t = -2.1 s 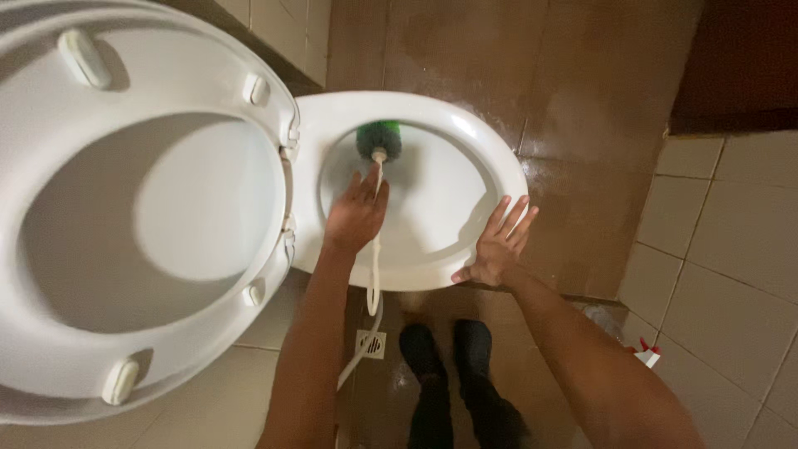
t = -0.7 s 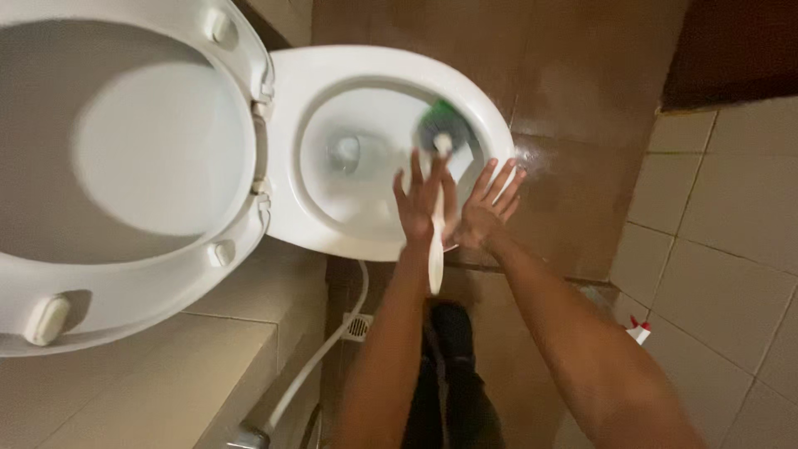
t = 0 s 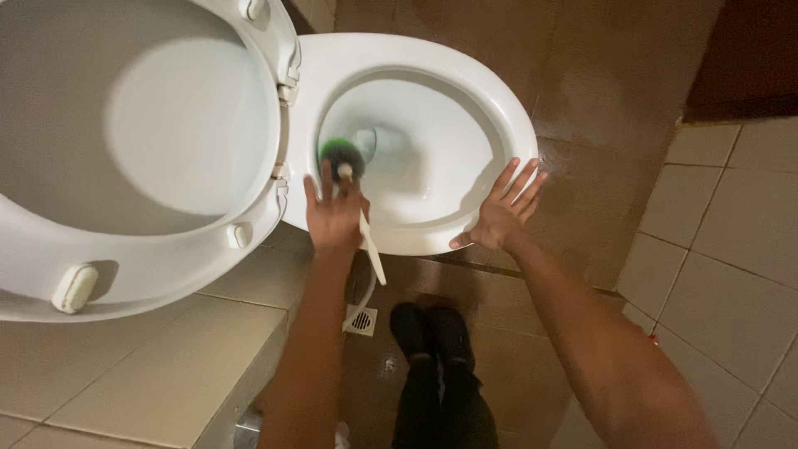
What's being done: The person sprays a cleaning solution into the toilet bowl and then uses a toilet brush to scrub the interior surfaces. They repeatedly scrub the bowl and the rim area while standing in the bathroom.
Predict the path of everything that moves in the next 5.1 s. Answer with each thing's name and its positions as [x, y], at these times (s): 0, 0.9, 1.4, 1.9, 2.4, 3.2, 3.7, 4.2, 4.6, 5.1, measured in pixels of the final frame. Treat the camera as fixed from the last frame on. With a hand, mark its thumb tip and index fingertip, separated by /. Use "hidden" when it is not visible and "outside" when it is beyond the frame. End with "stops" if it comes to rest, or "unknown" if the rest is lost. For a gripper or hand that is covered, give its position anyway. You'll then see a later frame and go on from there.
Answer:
white toilet brush with green and gray bristles: [355, 206] [431, 182] [423, 264] [364, 242] [361, 200] [452, 212] [436, 253] [376, 252] [435, 274] [461, 236]
left hand: [356, 194]/[352, 170] [440, 174]/[442, 146] [431, 251]/[431, 230] [361, 247]/[356, 216] [362, 194]/[352, 184] [460, 199]/[463, 174] [446, 234]/[454, 214] [377, 237]/[373, 219] [439, 253]/[430, 234] [464, 236]/[467, 193]
right hand: [447, 245]/[517, 163] [452, 247]/[519, 164] [452, 240]/[520, 162] [448, 246]/[518, 164] [450, 244]/[518, 164] [455, 242]/[516, 163] [455, 243]/[518, 163] [449, 246]/[516, 163] [452, 245]/[518, 163] [464, 217]/[518, 160]

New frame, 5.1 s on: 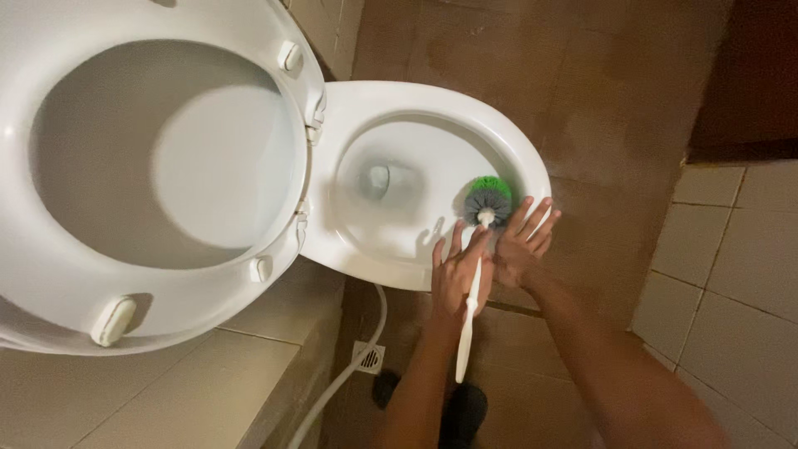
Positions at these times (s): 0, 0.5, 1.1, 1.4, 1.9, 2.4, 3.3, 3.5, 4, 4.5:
white toilet brush with green and gray bristles: [478, 273] [480, 266] [492, 273] [503, 280] [504, 288] [493, 271] [454, 315] [454, 279] [497, 299] [443, 289]
left hand: [481, 274]/[484, 231] [494, 255]/[489, 223] [504, 275]/[485, 227] [525, 266]/[489, 227] [404, 239]/[395, 207] [405, 249]/[401, 209] stops
right hand: [477, 255]/[530, 200] [482, 253]/[532, 203] [479, 238]/[534, 204] [493, 261]/[487, 241] [488, 255]/[483, 237] [482, 237]/[481, 213] [447, 286]/[442, 256] [443, 248]/[442, 220] [478, 260]/[472, 245] [417, 258]/[413, 249]

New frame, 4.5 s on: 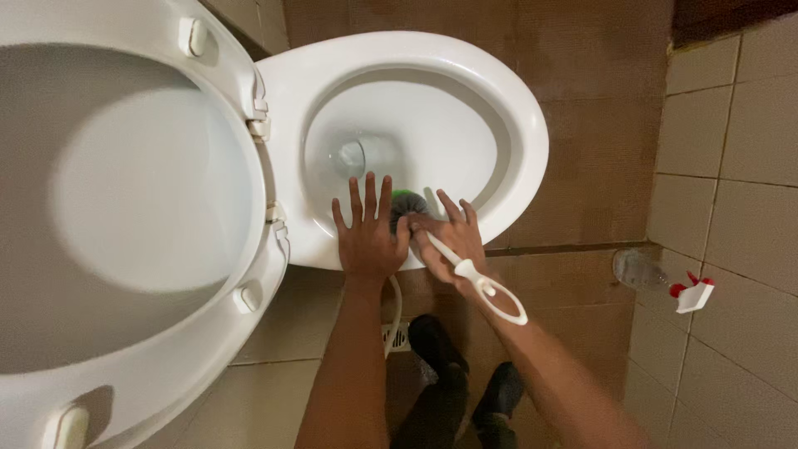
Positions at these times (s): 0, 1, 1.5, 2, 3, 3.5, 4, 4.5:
white toilet brush with green and gray bristles: [454, 256] [491, 233] [467, 292] [498, 211] [476, 247] [490, 240] [490, 224] [468, 266]
right hand: [418, 230]/[411, 221] [471, 200]/[468, 171] [445, 248]/[437, 224] [479, 179]/[471, 150] [463, 222]/[447, 191] [477, 204]/[469, 179] [476, 191]/[469, 164] [456, 232]/[442, 207]

